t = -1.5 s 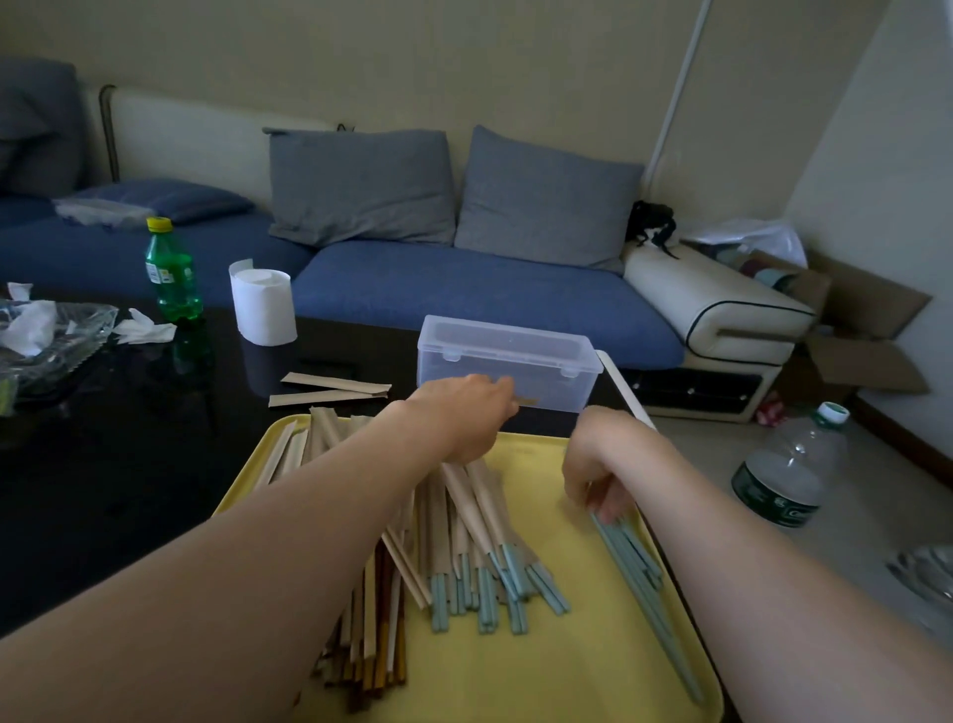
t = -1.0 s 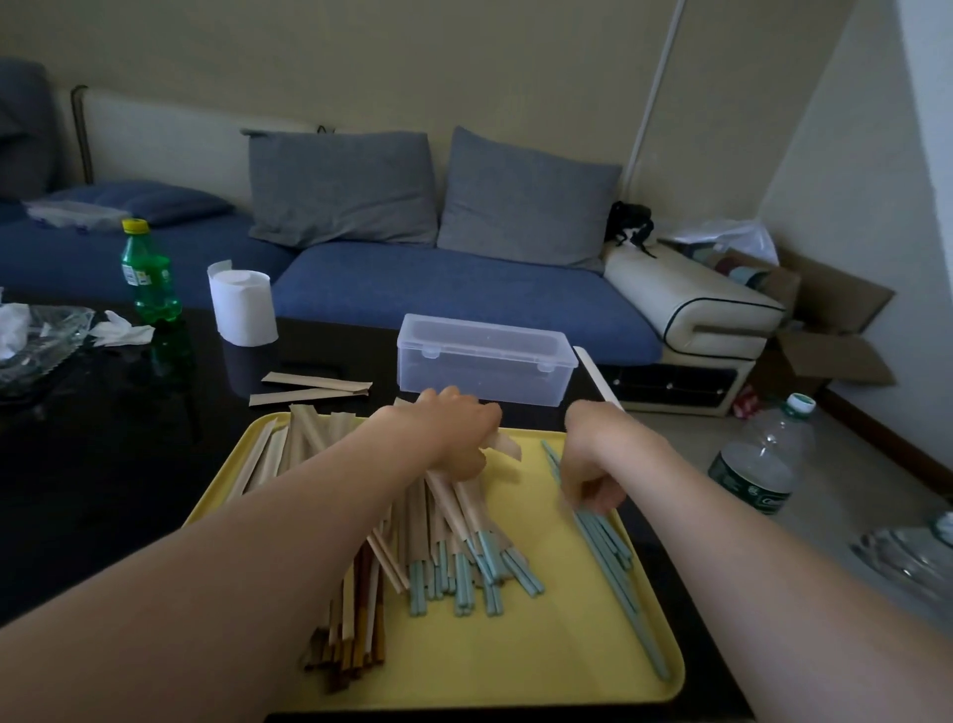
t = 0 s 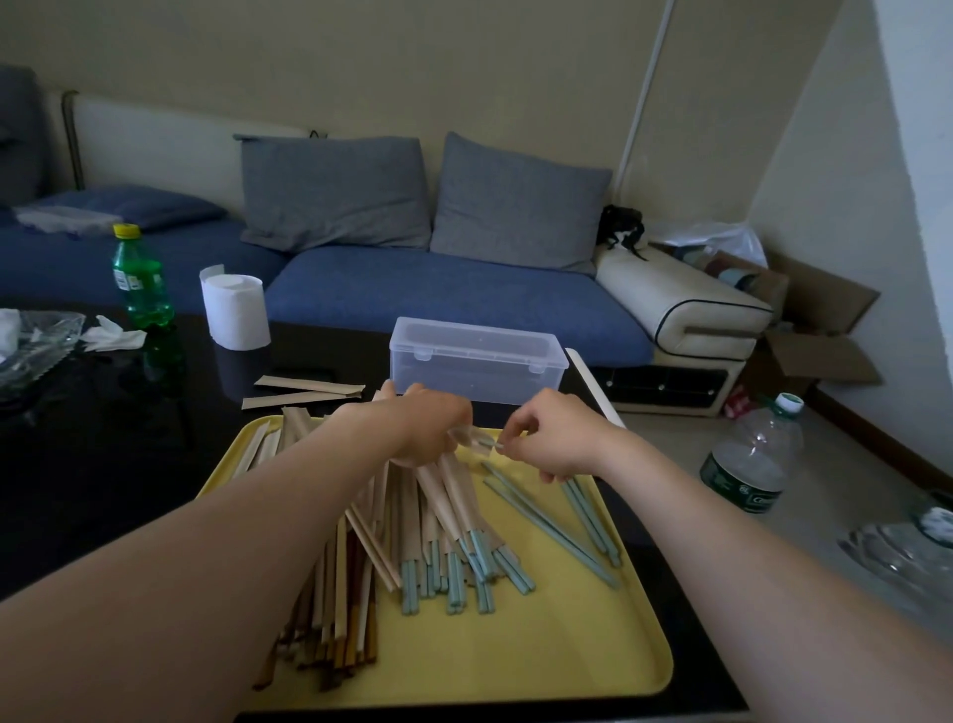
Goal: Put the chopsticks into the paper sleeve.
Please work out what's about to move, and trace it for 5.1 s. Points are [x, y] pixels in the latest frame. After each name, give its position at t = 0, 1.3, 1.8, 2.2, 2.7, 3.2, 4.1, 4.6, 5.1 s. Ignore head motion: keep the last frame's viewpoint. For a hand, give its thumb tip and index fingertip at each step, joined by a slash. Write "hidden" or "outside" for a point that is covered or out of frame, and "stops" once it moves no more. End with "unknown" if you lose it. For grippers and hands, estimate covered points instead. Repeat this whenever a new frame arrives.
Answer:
brown paper sleeve: [444, 426] [431, 424] [426, 429] [433, 432] [442, 427] [451, 454] [429, 491] stops
brown paper sleeve: [310, 385] [310, 385] [310, 385] [310, 385] [310, 385] [310, 385] [308, 382] [341, 394] [413, 392]
brown paper sleeve: [295, 398] [295, 398] [295, 398] [295, 398] [295, 398] [295, 398] [295, 398] [318, 411] [309, 413]
teal chopstick: [541, 459] [444, 435] [440, 437] [444, 443] [449, 432] [464, 462] hidden hidden hidden
teal chopstick: [546, 516] [548, 523] [528, 474] [519, 449] [494, 426] [469, 458] hidden hidden hidden
teal chopstick: [552, 534] [552, 534] [552, 534] [552, 534] [552, 534] [552, 534] hidden hidden [523, 497]
left hand: [448, 438]/[465, 427] [455, 436]/[461, 437] [449, 439]/[457, 437] [461, 445]/[470, 442] [474, 437]/[481, 434] [469, 438]/[459, 395] [339, 408]/[327, 377] [359, 392]/[367, 381] [424, 378]/[418, 399]
right hand: [510, 440]/[500, 448] [527, 525]/[539, 501] [504, 471]/[511, 475] [502, 452]/[497, 447] [537, 375]/[524, 386] [475, 463]/[472, 455] [412, 402]/[425, 391] [422, 396]/[435, 384] [506, 470]/[513, 451]

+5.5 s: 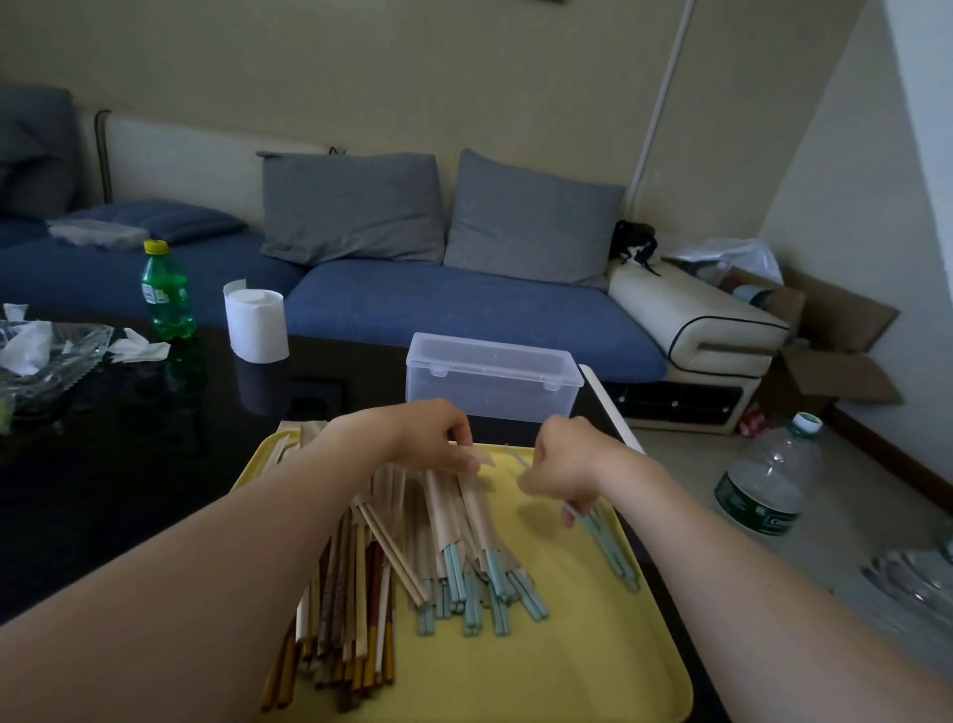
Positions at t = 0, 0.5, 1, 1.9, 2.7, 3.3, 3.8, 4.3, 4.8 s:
brown paper sleeve: [439, 443] [442, 427] [450, 436] [459, 453] [433, 436] [436, 440] [436, 439] [443, 440] [449, 477]
teal chopstick: [560, 498] [532, 471] [507, 436] [476, 457] [451, 440] [454, 446] [452, 445] [454, 447] [462, 493]
teal chopstick: [597, 527] [597, 527] [597, 527] [586, 523] [530, 455] [520, 449] [465, 441] [455, 443] [464, 489]
left hand: [482, 464]/[471, 454] [472, 453]/[476, 440] [476, 439]/[483, 439] [486, 456]/[493, 455] [460, 436]/[467, 436] [463, 438]/[474, 437] [468, 438]/[483, 436] [476, 444]/[490, 413] [416, 440]/[438, 405]
right hand: [538, 482]/[553, 485] [523, 471]/[514, 469] [561, 409]/[547, 416] [591, 515]/[586, 481] [530, 465]/[531, 459] [544, 448]/[537, 452] [513, 432]/[496, 421] [512, 431]/[499, 425] [480, 494]/[485, 492]

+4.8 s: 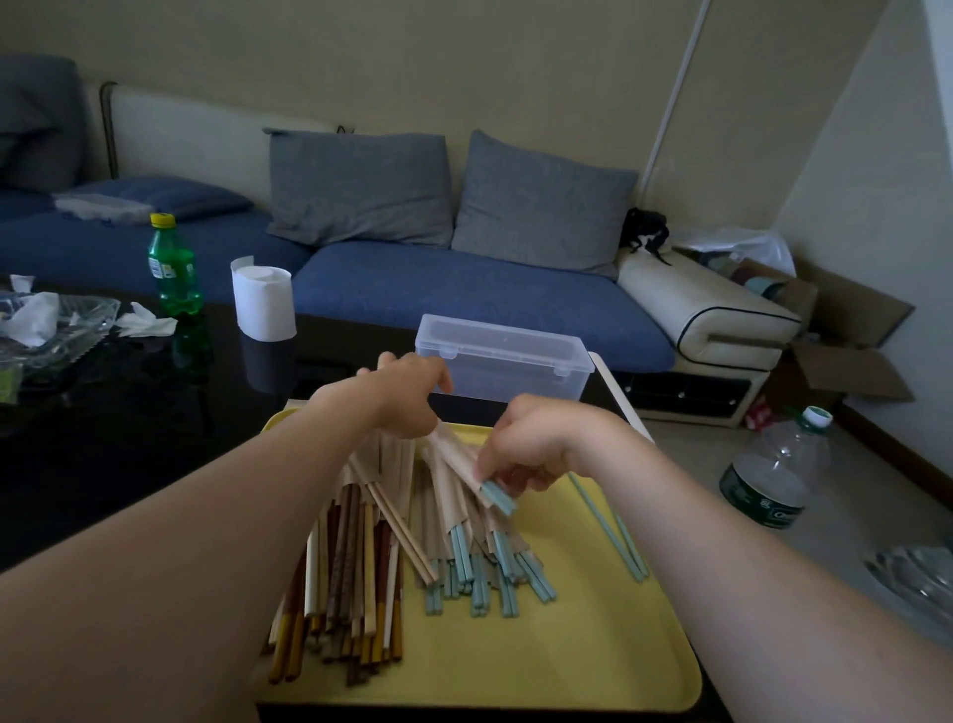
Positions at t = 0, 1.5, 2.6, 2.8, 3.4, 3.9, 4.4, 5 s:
brown paper sleeve: [337, 405] [412, 366] [461, 405] [464, 409] [471, 407] [470, 418] [467, 423] [457, 421]
teal chopstick: [603, 522] [590, 504] [559, 449] [552, 442] [499, 416] [486, 427] [483, 436] [473, 432]
teal chopstick: [621, 522] [621, 522] [621, 522] [621, 522] [621, 522] [618, 518] [575, 474] [555, 456]
left hand: [424, 421]/[446, 387] [455, 373]/[455, 363] [496, 432]/[498, 417] [500, 423]/[492, 429] [505, 411]/[496, 419] [503, 425]/[503, 427] [498, 439]/[500, 437] [491, 439]/[493, 438]
right hand: [488, 476]/[493, 474] [557, 443]/[553, 422] [544, 439]/[533, 448] [528, 429]/[520, 426] [550, 413]/[539, 383] [604, 484]/[598, 458] [555, 453]/[571, 459] [542, 462]/[538, 459]

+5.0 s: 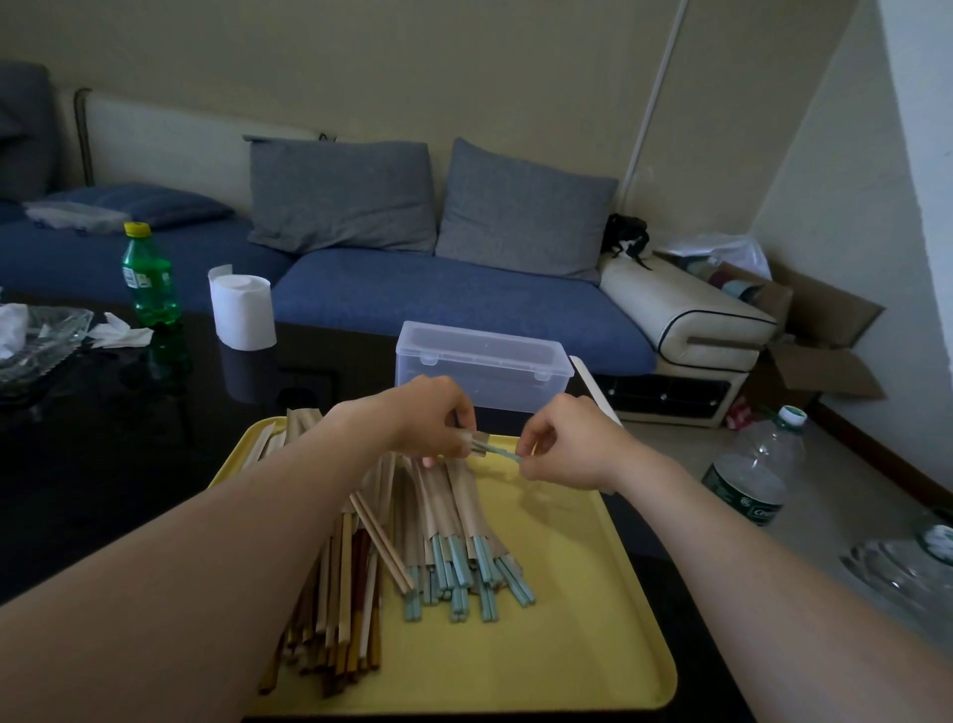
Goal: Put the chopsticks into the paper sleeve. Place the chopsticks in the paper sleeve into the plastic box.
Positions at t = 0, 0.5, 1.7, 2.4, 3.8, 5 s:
clear plastic box: [482, 367] [482, 367] [483, 365] [467, 379] [453, 388] [465, 387]
teal chopstick: [532, 461] [503, 431] hidden hidden hidden hidden
large bunch of sleeved teal chopsticks: [462, 531] [462, 531] [462, 531] [462, 531] [462, 531] [484, 533]
left hand: [471, 445]/[473, 443] [486, 437]/[489, 430] [419, 378]/[433, 339] [413, 378]/[403, 329] [413, 369]/[390, 342] [419, 388]/[424, 381]
right hand: [522, 466]/[518, 463] [559, 388]/[539, 406] [543, 409]/[540, 372] [539, 391]/[521, 364] [490, 352]/[496, 359] [452, 539]/[485, 511]

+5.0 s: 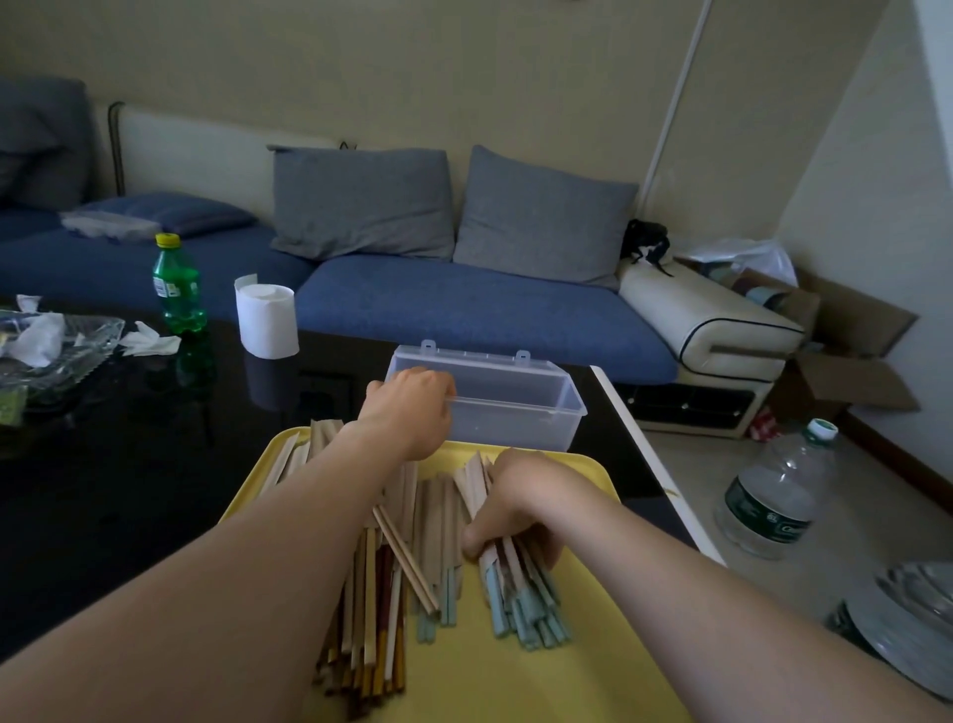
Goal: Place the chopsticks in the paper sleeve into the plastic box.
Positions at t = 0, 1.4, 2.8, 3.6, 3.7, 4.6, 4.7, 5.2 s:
large bunch of sleeved teal chopsticks: [508, 550] [486, 377] [471, 422] stops
small bunch of sleeved teal chopsticks: [439, 556] [439, 556] [441, 554] [490, 376] [489, 374] hidden hidden hidden
bunch of sleeved wooden chopsticks: [384, 566] [384, 566] [384, 566] [384, 566] [384, 566] [384, 566] [385, 566] [450, 560]
left hand: [441, 400]/[446, 392] [426, 384]/[413, 324] [416, 408]/[419, 378] [406, 395]/[392, 357] [408, 391]/[391, 357] [367, 429]/[325, 417] [381, 445]/[331, 439] [408, 459]/[390, 443]
right hand: [476, 556]/[509, 528] [468, 383]/[450, 367] [434, 530]/[481, 530] [502, 399]/[488, 363] [500, 392]/[479, 358] [345, 481]/[415, 490] [338, 492]/[404, 493] [415, 519]/[438, 515]

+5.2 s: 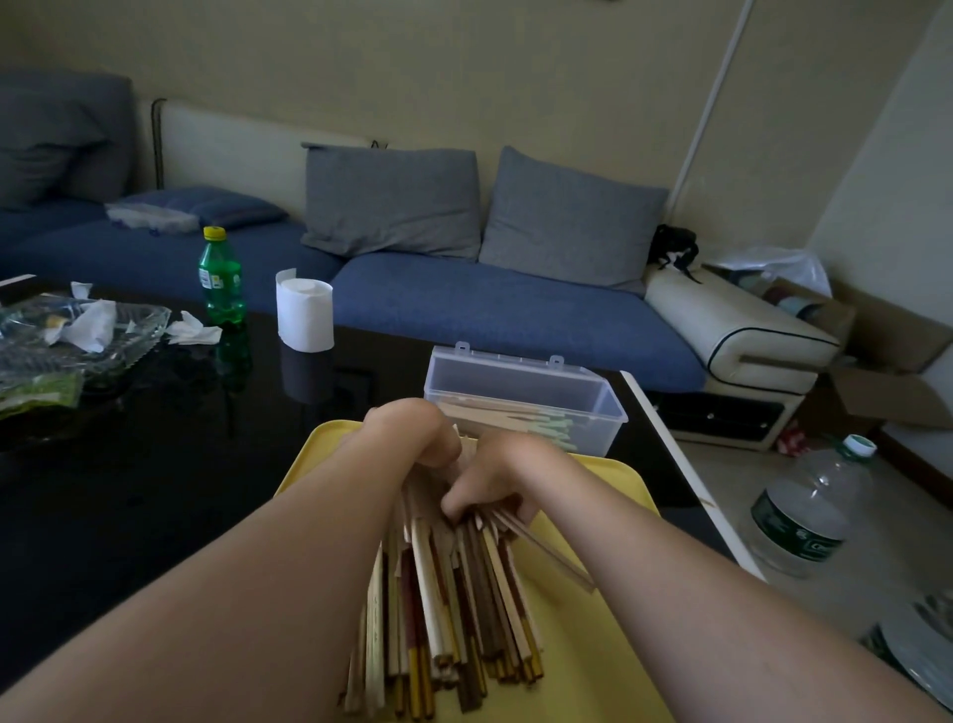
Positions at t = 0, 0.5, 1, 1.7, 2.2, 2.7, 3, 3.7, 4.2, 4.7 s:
bunch of sleeved wooden chopsticks: [487, 559] [570, 503] [541, 357] [512, 374] [512, 403] [525, 410] stops
bunch of sleeved red and wooden chopsticks: [424, 589] [424, 589] [424, 589] [424, 589] [424, 589] [424, 589] [479, 564] [517, 554] [546, 510] [556, 423]
left hand: [446, 457]/[426, 440] [450, 406]/[423, 406] [457, 367]/[446, 351] [465, 380]/[432, 338] [459, 369]/[462, 376] [436, 370]/[417, 368] [452, 423]/[414, 424] [437, 425]/[416, 419] [443, 389]/[423, 382] [441, 370]/[426, 370]
right hand: [456, 516]/[479, 513] [525, 486]/[533, 468] [522, 358]/[531, 332] [493, 394]/[496, 373] [501, 387]/[491, 390] [463, 388]/[474, 380] [436, 487]/[490, 485] [482, 520]/[497, 520] [509, 484]/[518, 476] [510, 392]/[519, 389]

